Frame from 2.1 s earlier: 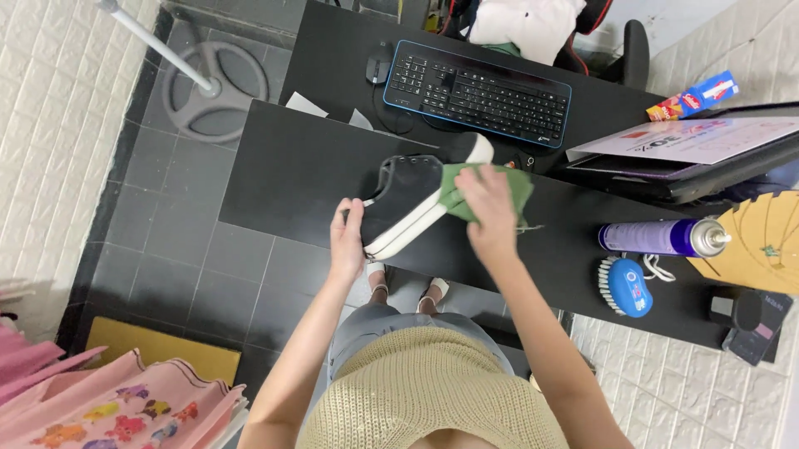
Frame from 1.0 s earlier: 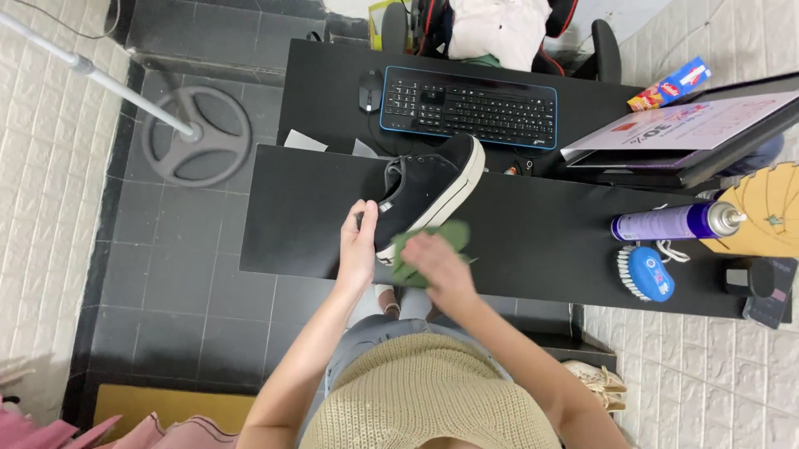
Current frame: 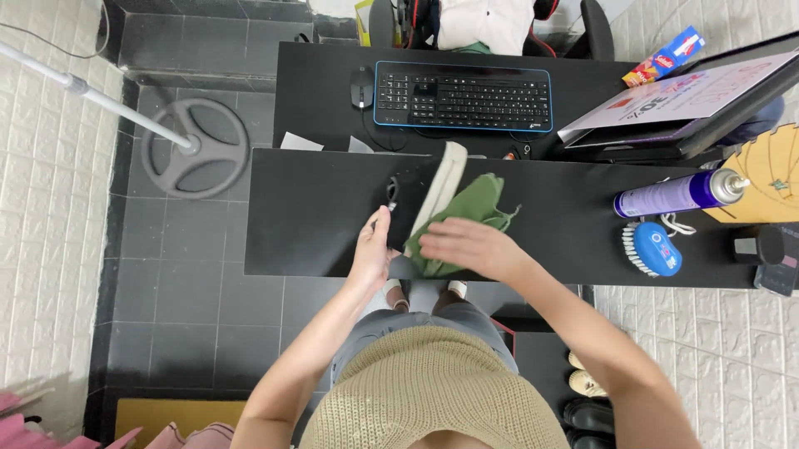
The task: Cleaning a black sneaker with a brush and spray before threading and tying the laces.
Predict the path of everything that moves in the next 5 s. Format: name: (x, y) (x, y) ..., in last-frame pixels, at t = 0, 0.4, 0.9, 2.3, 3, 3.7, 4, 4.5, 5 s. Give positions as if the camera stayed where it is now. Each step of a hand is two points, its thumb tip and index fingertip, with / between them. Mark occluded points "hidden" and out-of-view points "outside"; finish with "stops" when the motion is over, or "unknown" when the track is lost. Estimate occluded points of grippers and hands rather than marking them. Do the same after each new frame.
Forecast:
black sneaker with white sole: (421, 197) (439, 200) (441, 200) (416, 214) (419, 207) (435, 215) (437, 221) (434, 203) (448, 210)
green cloth: (462, 221) (452, 242) (425, 262) (509, 246) (496, 250) (479, 234) (510, 201) (464, 243) (517, 193)
left hand: (385, 209)/(396, 209) (383, 204)/(383, 203) (375, 221)/(379, 232) (382, 242)/(371, 254) (426, 226)/(402, 217) (406, 217)/(412, 224) (411, 226)/(416, 230) (399, 213)/(408, 219) (418, 209)/(424, 221)
right hand: (442, 254)/(423, 251) (422, 279)/(406, 273) (413, 271)/(384, 275) (520, 243)/(527, 214) (502, 247)/(508, 222) (460, 257)/(443, 230) (517, 222)/(494, 190) (459, 282)/(432, 244) (513, 205)/(498, 181)

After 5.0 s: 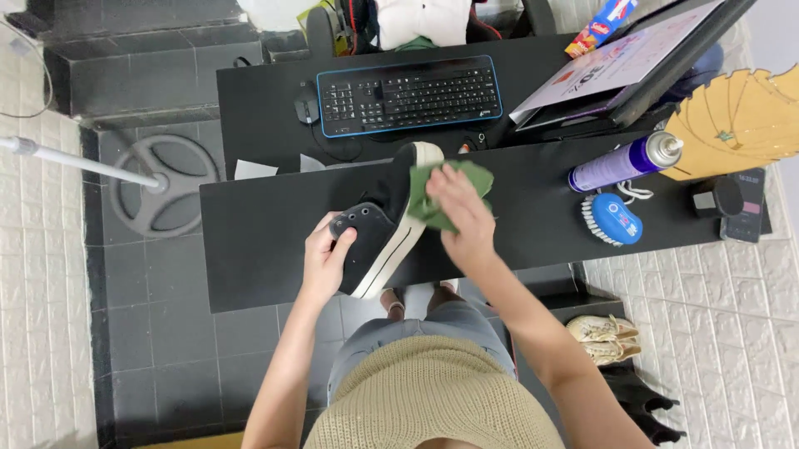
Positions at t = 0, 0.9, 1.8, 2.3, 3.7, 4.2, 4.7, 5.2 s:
black sneaker with white sole: (385, 221) (376, 202) (356, 216) (358, 232) (329, 227) (319, 243) (319, 246) (306, 245)
green cloth: (447, 193) (396, 259) (413, 263) (476, 252) (370, 261) (348, 236) (346, 247) (331, 241)
left hand: (353, 225)/(363, 235) (343, 209)/(353, 219) (346, 220)/(345, 223) (371, 251)/(353, 232) (353, 259)/(307, 198) (359, 276)/(317, 210) (355, 280)/(317, 216) (347, 274)/(301, 211)
right hand: (446, 205)/(426, 184) (383, 289)/(364, 273) (421, 281)/(399, 264) (485, 237)/(480, 216) (373, 290)/(354, 276) (343, 259)/(334, 233) (334, 283)/(333, 255) (313, 248)/(320, 241)

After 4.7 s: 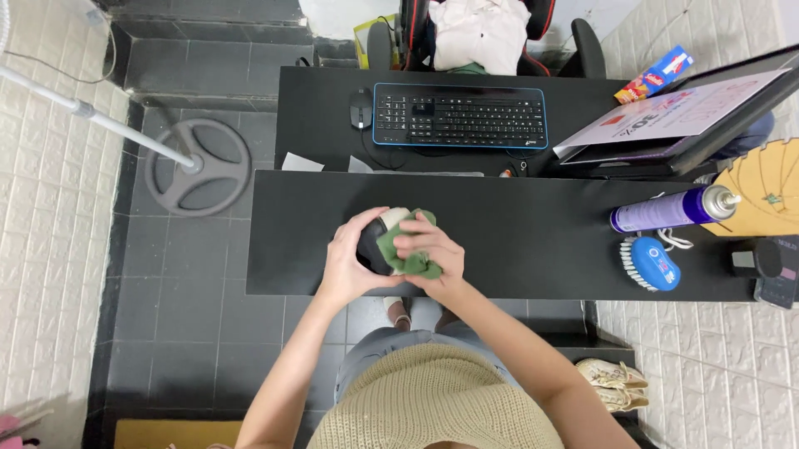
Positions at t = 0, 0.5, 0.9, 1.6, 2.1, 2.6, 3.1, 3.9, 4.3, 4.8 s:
black sneaker with white sole: (378, 241) (367, 238) (389, 253) (364, 228) (357, 230) (398, 241) (394, 226) (410, 227) (419, 226) (429, 230)
green cloth: (409, 246) (400, 237) (424, 240) (425, 242) (391, 219) (444, 240) (507, 258) (520, 271) (535, 261) (534, 250)
left hand: (407, 280)/(383, 212) (401, 272)/(369, 205) (405, 287)/(382, 221) (393, 263)/(350, 199) (398, 262)/(362, 198) (417, 279)/(399, 210) (433, 238)/(447, 235) (448, 232)/(397, 211) (438, 250)/(432, 219) (429, 228)/(416, 222)
right hand: (394, 278)/(395, 251) (383, 241)/(388, 235) (386, 208)/(389, 224) (432, 245)/(432, 234) (372, 244)/(369, 225) (425, 198)/(420, 198) (535, 213)/(511, 221) (551, 230)/(530, 229) (566, 219)/(544, 222) (555, 224)/(555, 207)

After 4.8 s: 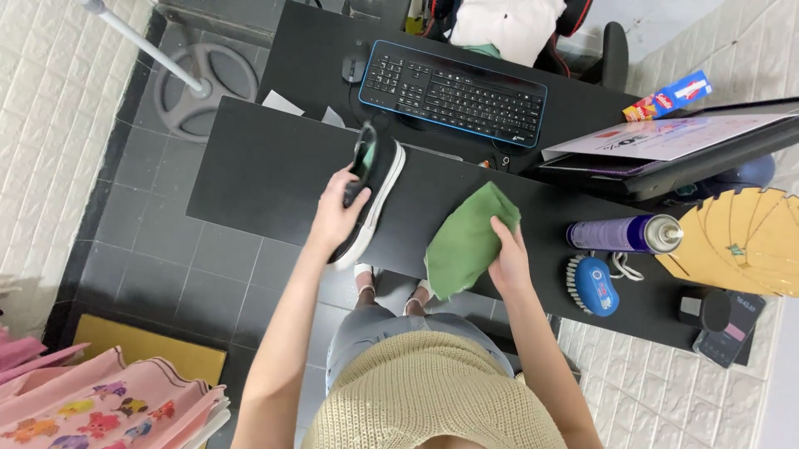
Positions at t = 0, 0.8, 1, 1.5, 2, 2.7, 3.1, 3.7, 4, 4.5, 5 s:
black sneaker with white sole: (368, 193) (420, 213) (424, 216) (445, 208) (447, 185) (446, 186) (441, 171) (440, 167) (432, 165) (436, 169) (448, 161)
green cloth: (469, 239) (517, 166) (485, 183) (533, 170) (474, 205) (490, 185) (475, 187) (470, 207) (471, 210) (477, 213) (466, 228)
left hand: (368, 191)/(358, 182) (419, 201)/(415, 197) (423, 201)/(420, 199) (448, 192)/(445, 194) (439, 169)/(430, 164) (439, 151)/(435, 147) (432, 138)/(424, 134) (431, 133)/(420, 130) (419, 131)/(407, 130) (429, 126)/(414, 125) (441, 124)/(423, 123)
right hand: (494, 217)/(504, 202) (483, 197)/(461, 178) (490, 217)/(468, 193) (519, 198)/(488, 175) (474, 242)/(447, 226) (487, 237)/(459, 204) (479, 217)/(451, 199) (473, 252)/(442, 223) (470, 248)/(451, 219) (469, 255)/(447, 225) (451, 271)/(432, 256)

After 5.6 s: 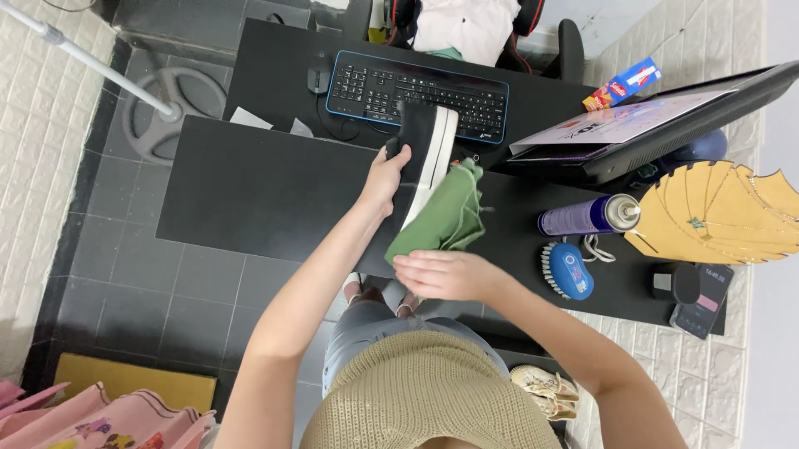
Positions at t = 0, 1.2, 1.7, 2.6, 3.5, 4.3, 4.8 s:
black sneaker with white sole: (419, 168) (425, 216) (417, 193) (399, 177) (406, 189) (375, 191) (369, 201)
green cloth: (442, 218) (498, 182) (433, 242) (439, 230) (424, 206) (483, 271) (483, 248)
left hand: (408, 144)/(404, 141) (416, 209)/(419, 203) (395, 186)/(398, 188) (387, 148)/(382, 146) (397, 153)/(388, 148) (376, 175)/(371, 173) (385, 203)/(375, 200)
right hand: (407, 287)/(396, 278) (507, 176)/(493, 161) (417, 298)/(392, 269) (405, 282)/(395, 274) (439, 221)/(412, 210) (511, 235)/(514, 220) (496, 224)/(514, 194)

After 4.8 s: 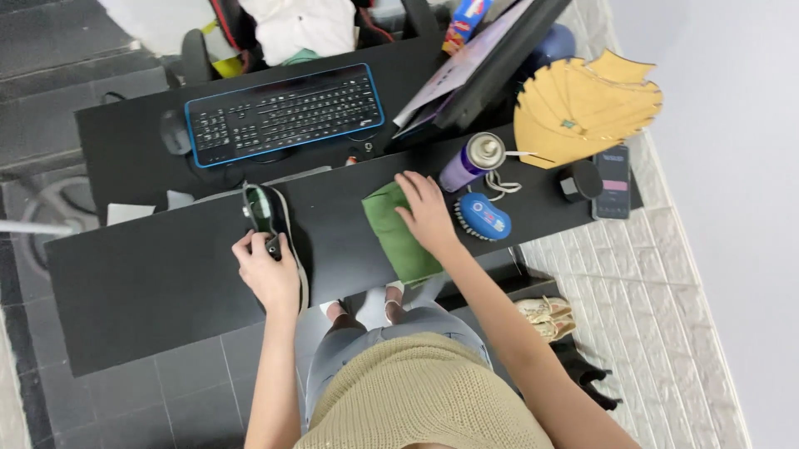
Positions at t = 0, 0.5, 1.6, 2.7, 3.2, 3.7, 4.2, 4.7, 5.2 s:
white shoelace: (502, 186) (505, 174) (450, 251) (285, 340) (336, 312) (273, 357) (285, 368) (294, 354) (298, 315)
left hand: (281, 238)/(269, 241) (293, 216)/(269, 216) (425, 273)/(428, 242) (142, 388)/(154, 380) (124, 386)/(131, 377) (201, 340)/(208, 342) (66, 396)/(87, 402) (173, 349)/(188, 345) (246, 270)/(247, 269)
right hand: (397, 208)/(397, 174) (514, 195)/(511, 188) (454, 267)/(455, 256) (413, 272)/(395, 277) (408, 296)/(397, 292) (294, 352)/(280, 348) (458, 293)/(445, 293) (398, 293)/(390, 289) (303, 258)/(298, 256)

